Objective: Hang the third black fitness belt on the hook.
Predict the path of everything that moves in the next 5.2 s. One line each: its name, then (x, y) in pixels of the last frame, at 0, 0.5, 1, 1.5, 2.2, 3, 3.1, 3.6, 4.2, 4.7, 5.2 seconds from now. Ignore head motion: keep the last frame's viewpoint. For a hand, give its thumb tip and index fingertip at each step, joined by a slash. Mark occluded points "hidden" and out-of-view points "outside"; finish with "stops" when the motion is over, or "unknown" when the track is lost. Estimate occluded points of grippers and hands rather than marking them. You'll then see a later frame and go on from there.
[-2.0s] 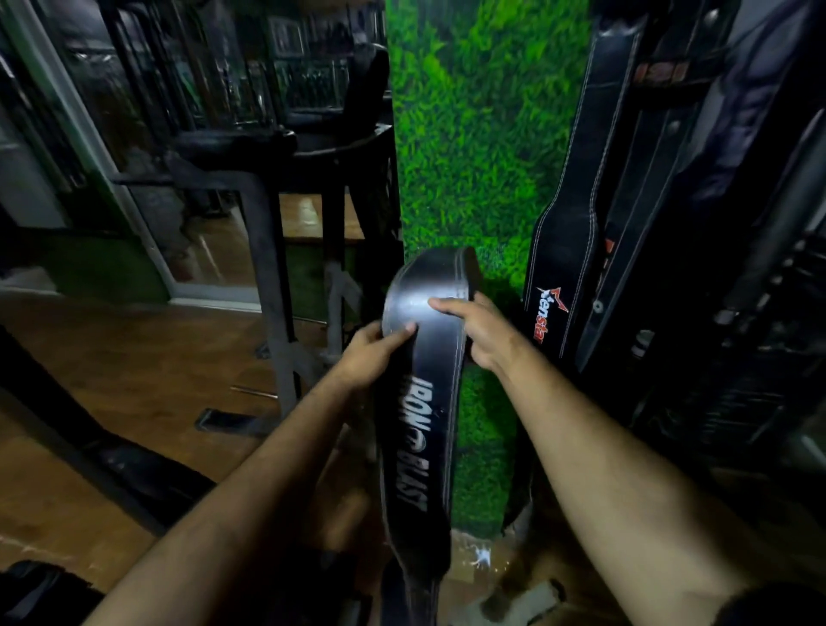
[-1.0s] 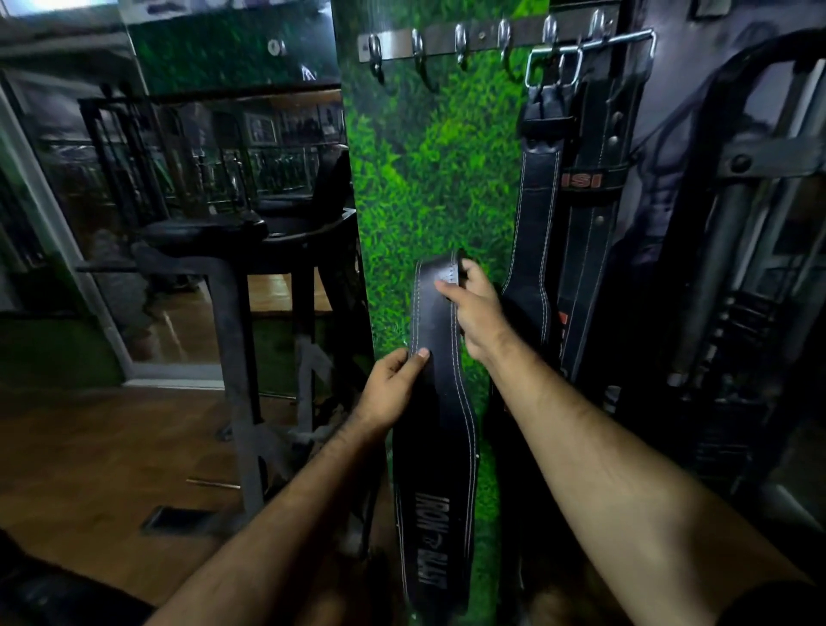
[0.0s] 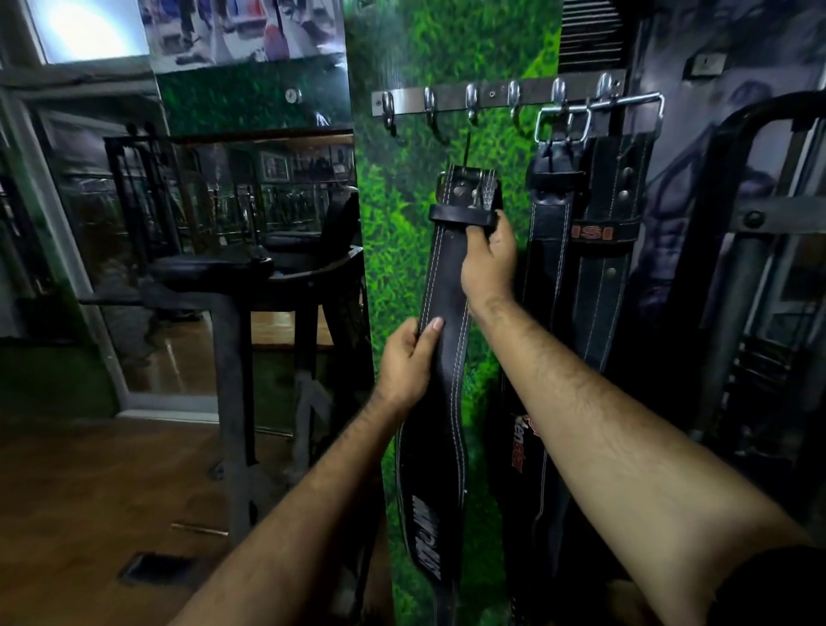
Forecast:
black Iron Blast fitness belt: (432, 490) (427, 500) (426, 507) (422, 479) (438, 458) (417, 425) (409, 425) (379, 478) (448, 446) (524, 392) (507, 403)
left hand: (439, 319)/(427, 343) (432, 406)/(433, 408) (429, 346)/(420, 376) (407, 421)/(397, 428) (404, 156)/(407, 198) (341, 126)/(365, 161) (336, 134)/(356, 167) (361, 167)/(354, 198) (438, 160)/(452, 179) (490, 103)/(494, 123) (488, 139)/(494, 167)
right hand: (470, 229)/(469, 217) (473, 229)/(472, 217) (491, 202)/(490, 192) (483, 202)/(483, 193) (438, 289)/(450, 309) (448, 401)/(460, 427) (444, 383)/(452, 407) (423, 190)/(412, 204) (485, 162)/(491, 143) (533, 125)/(540, 106) (524, 174)/(533, 149)

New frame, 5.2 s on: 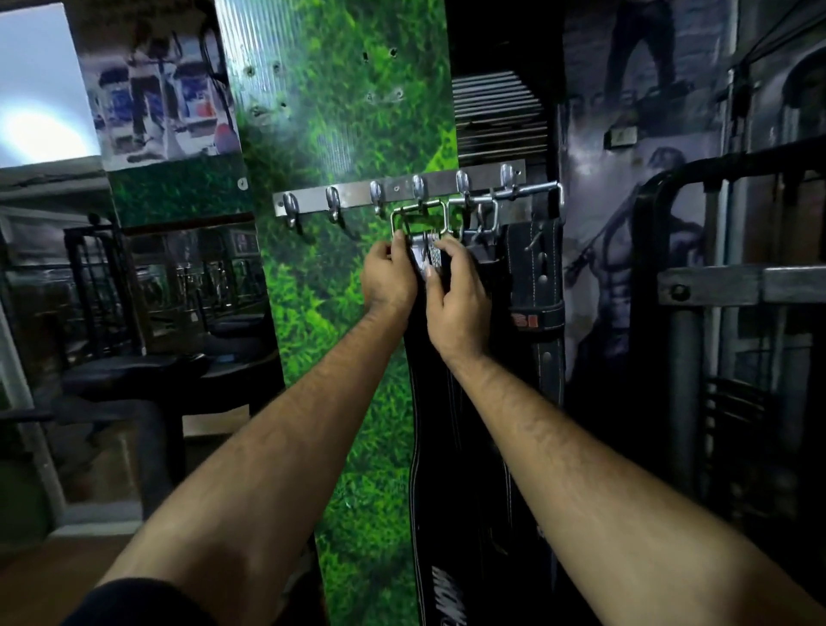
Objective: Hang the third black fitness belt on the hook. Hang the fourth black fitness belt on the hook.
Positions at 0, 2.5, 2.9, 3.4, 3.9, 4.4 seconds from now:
black Iron Blast fitness belt: (454, 523) (469, 544) stops
left hand: (396, 233)/(408, 259) outside outside outside outside outside
right hand: (433, 269)/(440, 243) outside outside outside outside outside

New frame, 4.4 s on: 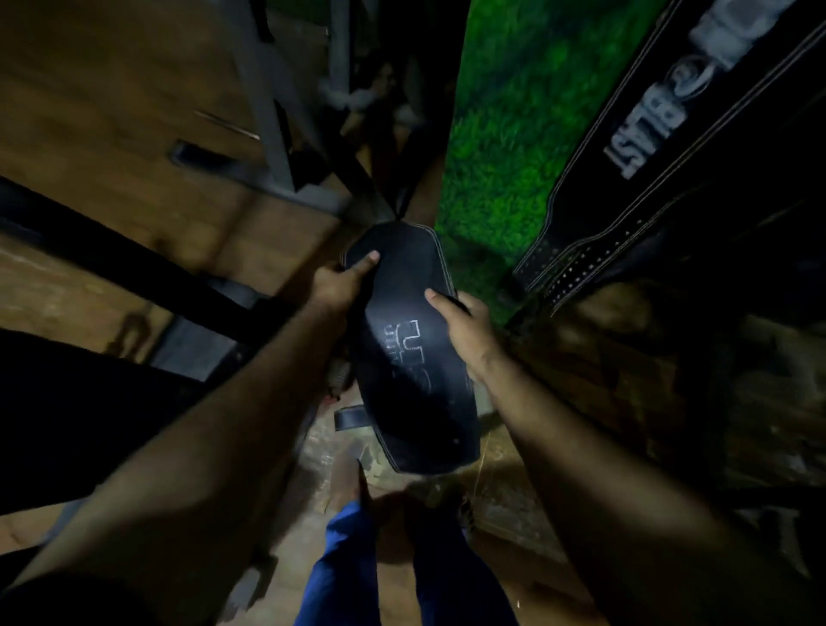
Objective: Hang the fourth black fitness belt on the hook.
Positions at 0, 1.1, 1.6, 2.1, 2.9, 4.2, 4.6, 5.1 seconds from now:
wide black leather fitness belt: (412, 348) (432, 68) (474, 64) (421, 84) (551, 148) (648, 83) (641, 27) (546, 22)

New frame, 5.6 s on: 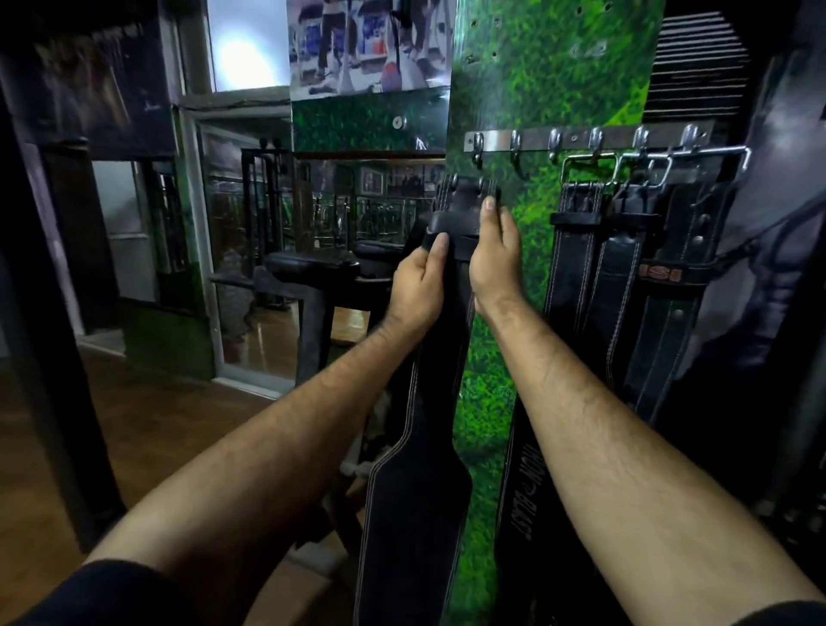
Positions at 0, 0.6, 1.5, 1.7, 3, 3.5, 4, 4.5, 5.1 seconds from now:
wide black leather fitness belt: (416, 523) (450, 500) (439, 484) (410, 498) (420, 505) (516, 453) (491, 396) (467, 406) (470, 436)
left hand: (439, 237)/(442, 274) (429, 179)/(427, 228) (393, 201)/(399, 245) (392, 208)/(388, 251) (458, 225)/(472, 239) (515, 179)/(524, 209) (490, 150)/(495, 182) (471, 238)/(484, 264) (490, 365)/(470, 363)
right hand: (486, 211)/(472, 211) (454, 354)/(469, 365) (447, 402)/(473, 401) (441, 329)/(457, 352) (491, 235)/(495, 224) (546, 190)/(546, 214) (520, 166)/(523, 187) (507, 255)/(502, 274) (491, 382)/(495, 385)

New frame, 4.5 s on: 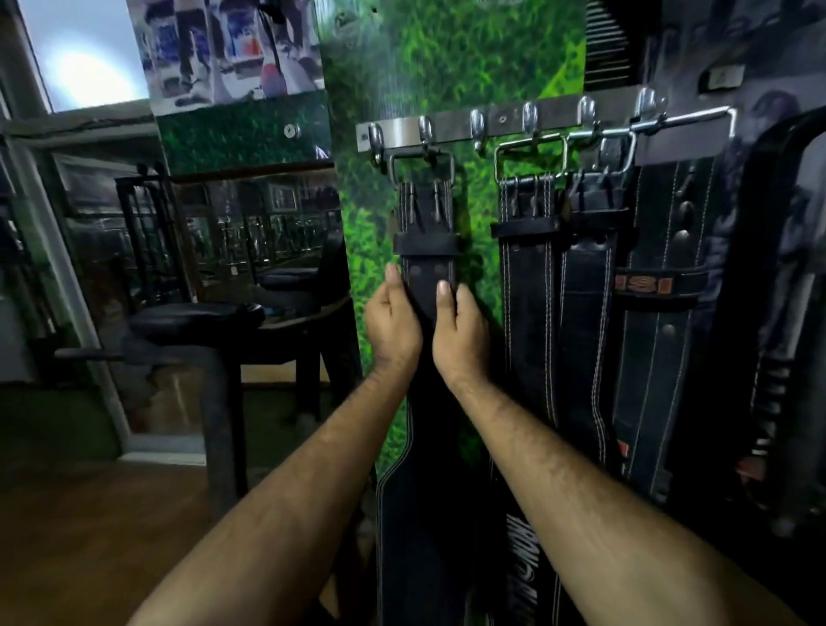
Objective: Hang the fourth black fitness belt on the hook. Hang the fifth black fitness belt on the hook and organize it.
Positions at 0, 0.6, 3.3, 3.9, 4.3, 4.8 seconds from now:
wide black leather fitness belt: (429, 529) (441, 547) hidden outside stops
left hand: (391, 270)/(415, 303) (448, 441)/(421, 436) outside outside outside (343, 419)/(352, 441)
right hand: (444, 286)/(442, 311) (453, 456)/(458, 452) outside outside outside (388, 332)/(407, 408)

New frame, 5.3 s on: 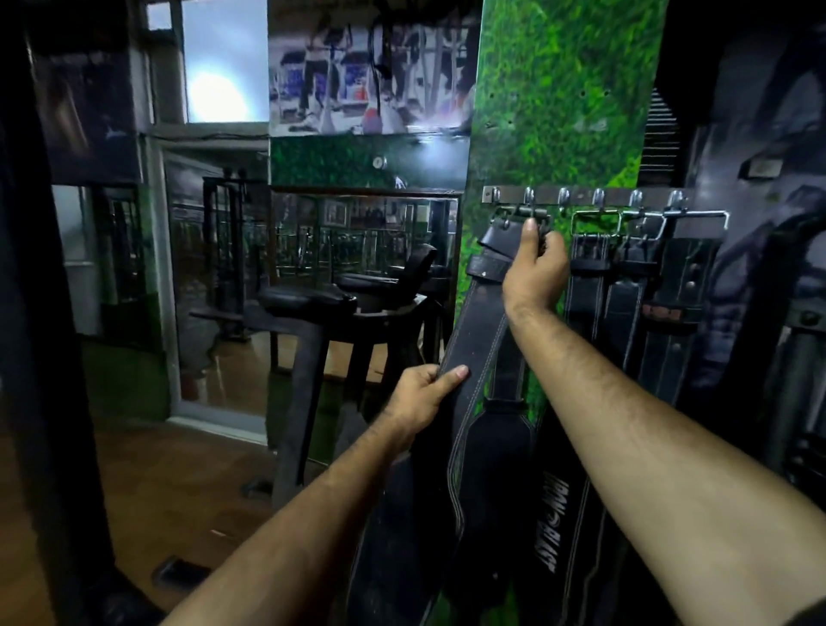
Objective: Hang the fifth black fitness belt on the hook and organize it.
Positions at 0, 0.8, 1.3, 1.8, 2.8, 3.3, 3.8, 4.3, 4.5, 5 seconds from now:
black fitness belt with tan lining: (407, 529) (479, 521) (510, 550) (476, 533) (531, 524) (522, 511) (527, 547) (512, 566) (503, 565) (506, 526)
left hand: (464, 371)/(463, 390) (523, 342)/(520, 355) (527, 431)/(526, 436) (510, 413)/(517, 411) (520, 255)/(518, 276) (488, 244)/(486, 268) (478, 277)/(477, 300) (501, 286)/(501, 305) (515, 295)/(515, 310) (492, 250)/(497, 259)
right hand: (532, 224)/(531, 253) (594, 196)/(594, 227) (611, 238)/(611, 266) (597, 263)/(592, 289) (529, 371)/(546, 370) (506, 408)/(520, 410) (502, 461)/(512, 456) (544, 311)/(530, 320) (543, 287)/(542, 301) (530, 261)/(526, 265)

